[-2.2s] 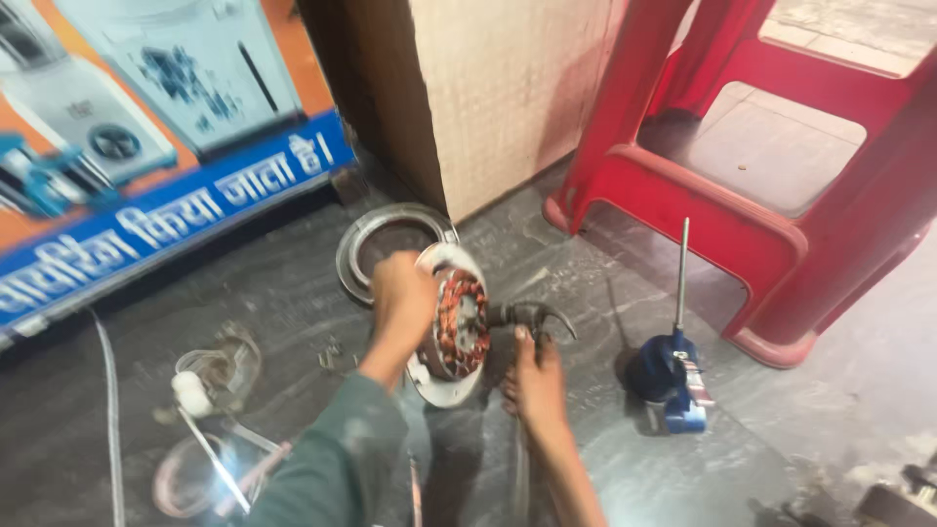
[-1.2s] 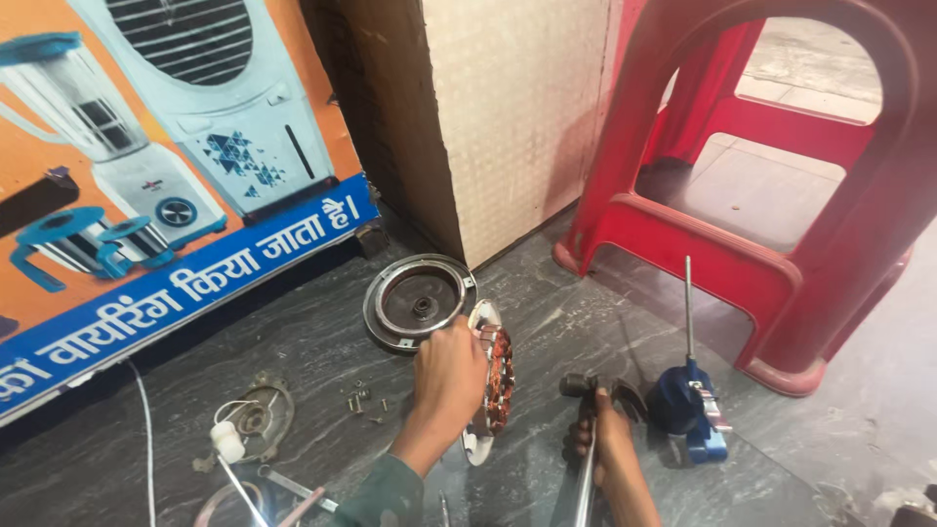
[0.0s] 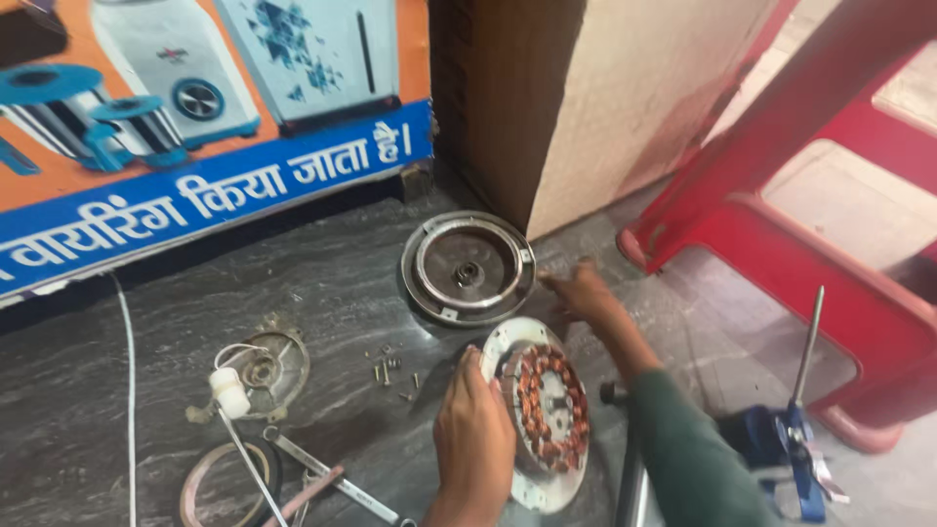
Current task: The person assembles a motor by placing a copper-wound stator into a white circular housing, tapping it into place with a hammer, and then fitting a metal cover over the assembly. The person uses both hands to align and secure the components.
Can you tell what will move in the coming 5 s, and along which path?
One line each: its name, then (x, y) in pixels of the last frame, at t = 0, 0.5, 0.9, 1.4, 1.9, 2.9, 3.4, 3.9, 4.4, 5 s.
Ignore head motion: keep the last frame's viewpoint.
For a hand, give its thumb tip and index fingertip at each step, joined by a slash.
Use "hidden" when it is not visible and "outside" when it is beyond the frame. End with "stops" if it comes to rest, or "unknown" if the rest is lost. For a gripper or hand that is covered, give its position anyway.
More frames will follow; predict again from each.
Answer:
copper-wound stator in white housing: (539, 411) (542, 396) (535, 404) (458, 347) stops
claw hammer: (634, 468) (634, 468) (634, 468) (634, 468) (634, 468) (732, 436) (714, 452) (698, 450) (732, 450) (724, 450)
round metal motor cover: (468, 271) (476, 265) (604, 266) (626, 380) (606, 382) (570, 331) stops
metal rotor ring: (468, 265) (477, 253) (607, 255) (633, 375) (611, 380) (586, 331) (588, 331) (592, 330) (595, 331) (612, 318)
left hand: (494, 383)/(473, 348) (485, 377)/(482, 323) (476, 377)/(476, 321) (402, 313)/(403, 287) (649, 441)/(627, 418) (628, 363)/(600, 380) (629, 370)/(596, 376) (625, 382)/(589, 379) (621, 377)/(584, 376) (620, 361)/(586, 348)
right hand: (529, 269)/(572, 265) (506, 231)/(502, 239) (635, 280)/(636, 270) (673, 403)/(678, 398) (651, 396)/(681, 399) (665, 438)/(667, 462) (645, 420)/(656, 425) (640, 411)/(651, 410) (636, 430)/(652, 419) (623, 433)/(630, 428)

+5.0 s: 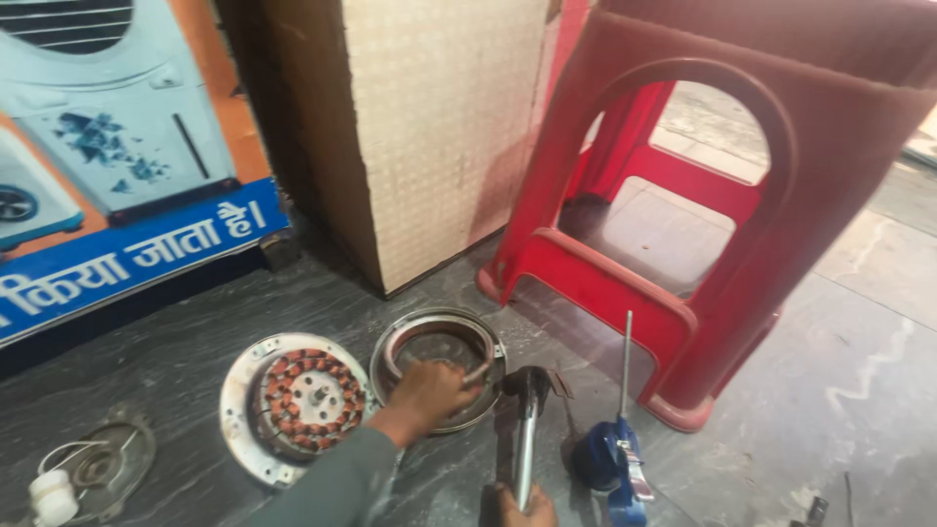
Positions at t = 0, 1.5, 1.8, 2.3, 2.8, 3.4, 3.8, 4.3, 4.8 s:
claw hammer: (526, 454) (503, 445) stops
round metal motor cover: (438, 370) (443, 363) (455, 357) (529, 311) (509, 289) (498, 251) (505, 258) (504, 340) (476, 340)
metal rotor ring: (438, 353) (419, 475) stops
left hand: (481, 392)/(454, 386) (440, 392)/(379, 396) (449, 381)/(425, 372) (482, 349)/(490, 300) (423, 401)/(368, 348) (457, 426)/(408, 373) (470, 437)/(421, 385) (473, 475)/(428, 419) (509, 501)/(509, 500)
right hand: (491, 462)/(503, 456) (437, 394)/(445, 370) (454, 376)/(444, 360) (523, 366)/(525, 373) (505, 328)/(508, 335) (493, 300)/(491, 302) (499, 316)/(497, 298) (501, 368)/(505, 390) (484, 343)/(479, 349)

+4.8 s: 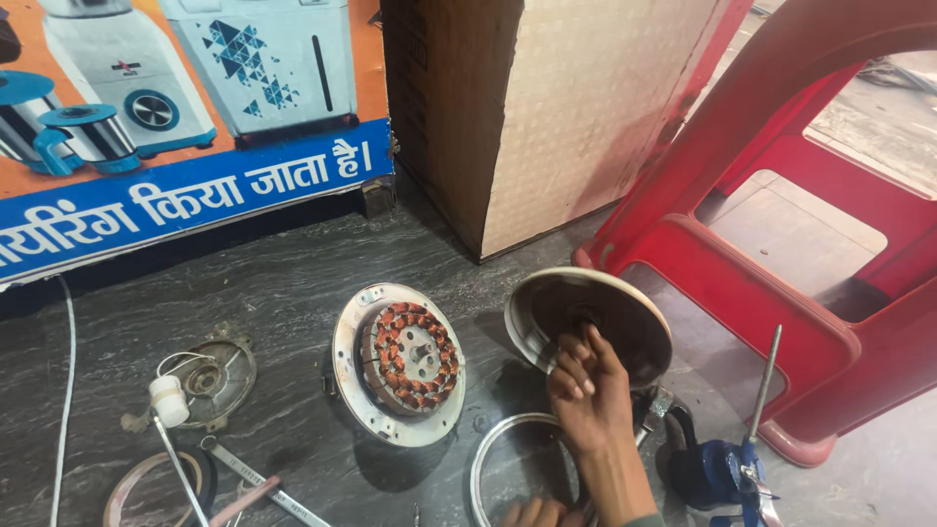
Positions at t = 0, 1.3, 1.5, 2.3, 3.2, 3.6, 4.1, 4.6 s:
copper-wound stator in white housing: (404, 362) (404, 362) (402, 365) (456, 391) stops
metal rotor ring: (529, 474) (534, 414) (519, 391) (521, 391) (494, 399) (473, 406) (468, 407) (463, 408)
left hand: (590, 498)/(589, 497) (520, 380)/(522, 404) (427, 340)/(429, 329) (422, 326)/(430, 336) (425, 345)/(428, 342) (425, 360)/(424, 354) (423, 374)/(416, 372) (416, 371)/(410, 373)
right hand: (597, 332)/(592, 338) (585, 381)/(566, 376) (568, 360)/(549, 363) (579, 364)/(563, 374) (571, 362)/(553, 369) (549, 363)/(533, 368) (534, 367)/(519, 369) (528, 365)/(512, 364)

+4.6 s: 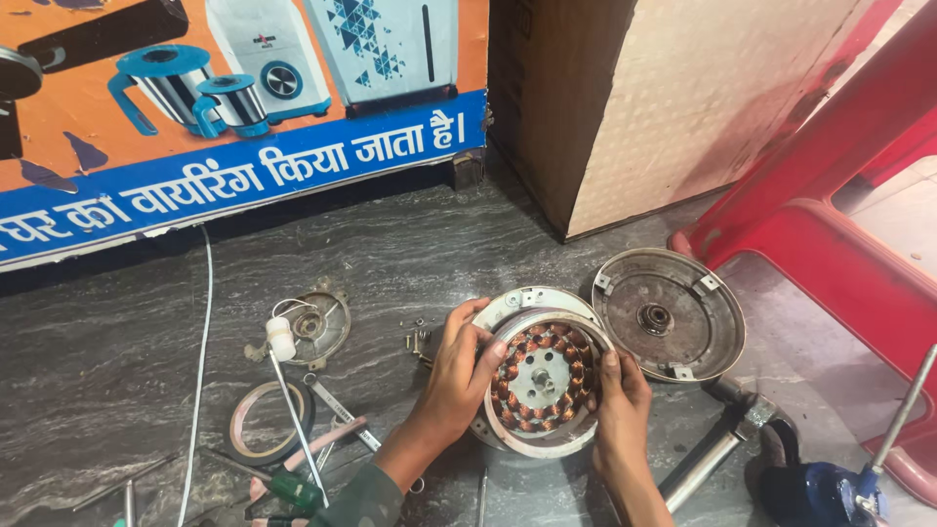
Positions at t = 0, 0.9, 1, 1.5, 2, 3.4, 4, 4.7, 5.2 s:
left hand: (499, 342)/(491, 343) (494, 342)/(489, 342) (493, 342)/(488, 342) (493, 344)/(482, 329) (482, 351)/(475, 347) (481, 355)/(472, 352) (482, 372)/(461, 365) (494, 355)/(485, 346) (503, 354)/(493, 340)
right hand: (611, 352)/(593, 349) (607, 355)/(594, 343) (603, 354)/(592, 346) (599, 352)/(594, 340) (595, 355)/(600, 347) (597, 358)/(598, 342) (586, 360)/(587, 345) (605, 357)/(603, 348) (611, 354)/(606, 346)

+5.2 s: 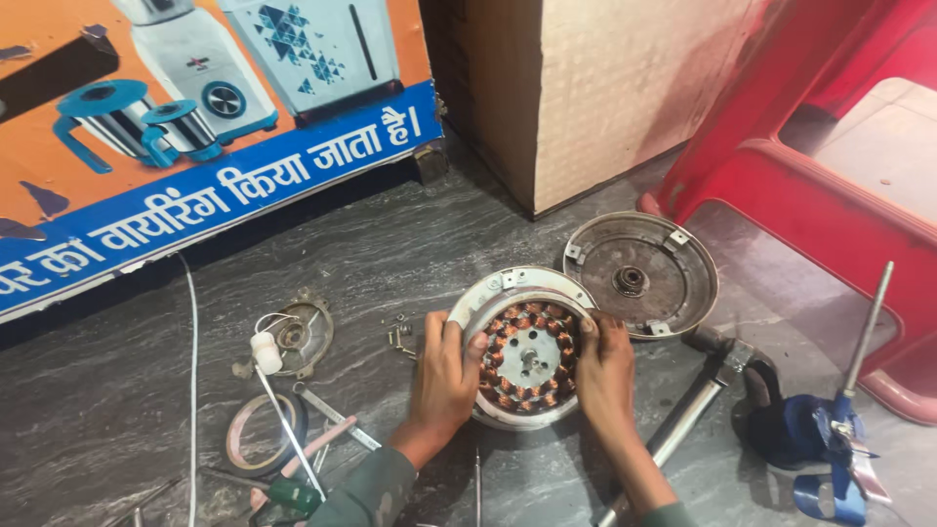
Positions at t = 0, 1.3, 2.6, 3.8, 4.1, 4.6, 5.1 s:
copper-wound stator in white housing: (526, 351) (518, 350) (524, 349) (543, 341) stops
claw hammer: (688, 411) (688, 411) (688, 411) (680, 365) (583, 377) (579, 380) (631, 383)
metal rotor ring: (529, 357) (523, 357) (529, 355) (550, 344) stops
left hand: (479, 331)/(470, 320) (473, 317)/(444, 303) (503, 299)/(483, 307) (533, 292)/(507, 285) (530, 290)/(509, 281) (520, 290)/(502, 286) (527, 286)/(506, 284)
right hand: (589, 318)/(584, 312) (579, 314)/(568, 307) (588, 311)/(579, 317) (656, 335)/(665, 346) (557, 350)/(562, 344) (564, 350)/(570, 335) (616, 354)/(627, 346)

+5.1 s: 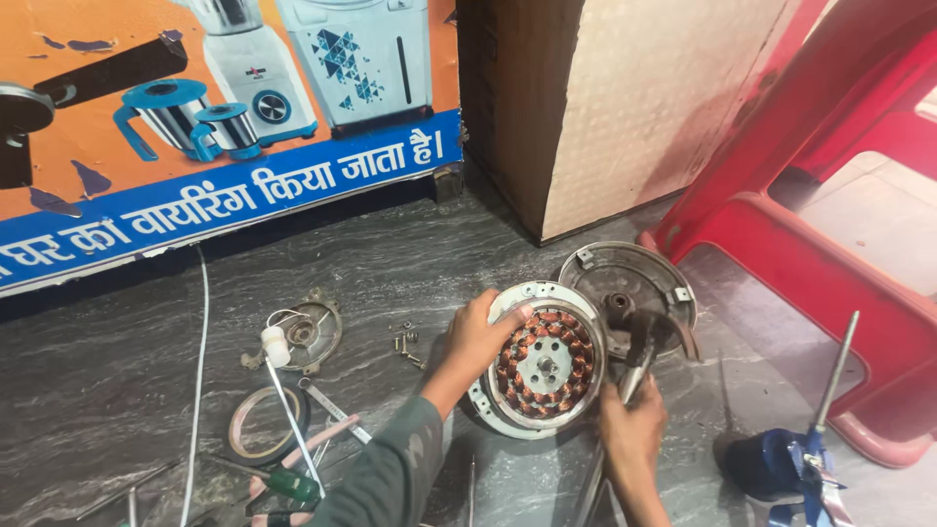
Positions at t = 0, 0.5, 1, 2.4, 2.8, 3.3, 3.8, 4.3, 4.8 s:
copper-wound stator in white housing: (540, 362) (539, 361) (539, 361) (547, 346) (545, 346) (542, 343) (546, 339) (551, 335) (557, 334)
claw hammer: (621, 410) (625, 408) (631, 430) (599, 461) (595, 466) (587, 462) (513, 453) (522, 456) (536, 456)
metal rotor ring: (546, 363) (545, 363) (545, 362) (552, 346) (551, 345) (547, 344) (552, 338) (556, 336) (561, 334)
left hand: (531, 308)/(509, 305) (532, 309)/(509, 305) (525, 308)/(507, 303) (535, 293)/(504, 284) (531, 294)/(503, 287) (527, 294)/(509, 288) (524, 303)/(524, 307) (535, 292)/(522, 297) (542, 292)/(525, 295)
right hand: (608, 381)/(619, 375) (613, 385)/(621, 376) (621, 405)/(630, 398) (584, 431)/(592, 426) (588, 435)/(595, 430) (581, 434)/(589, 433) (503, 435)/(513, 421) (511, 438)/(528, 417) (523, 438)/(540, 417)

